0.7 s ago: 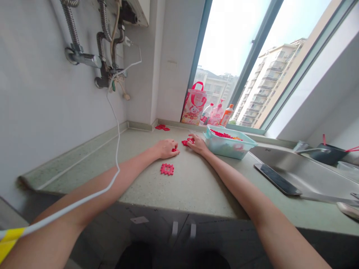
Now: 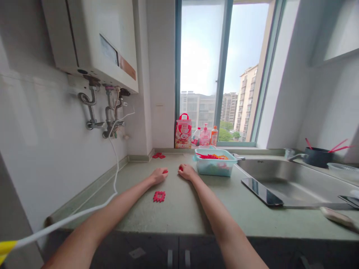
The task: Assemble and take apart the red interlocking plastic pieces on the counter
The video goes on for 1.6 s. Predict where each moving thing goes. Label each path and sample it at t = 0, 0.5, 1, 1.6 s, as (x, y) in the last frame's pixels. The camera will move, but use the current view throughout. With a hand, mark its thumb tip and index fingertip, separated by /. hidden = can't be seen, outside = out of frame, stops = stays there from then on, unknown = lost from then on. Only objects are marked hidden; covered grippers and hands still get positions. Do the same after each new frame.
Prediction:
red interlocking square assembly: (159, 197) (159, 197) (158, 194) (177, 168)
left hand: (167, 176)/(165, 177) (166, 201)/(159, 197) (161, 201)/(161, 198) (179, 169)/(176, 172)
right hand: (179, 171)/(179, 171) (183, 174)/(184, 173) (185, 179)/(186, 182) (198, 183)/(203, 187)

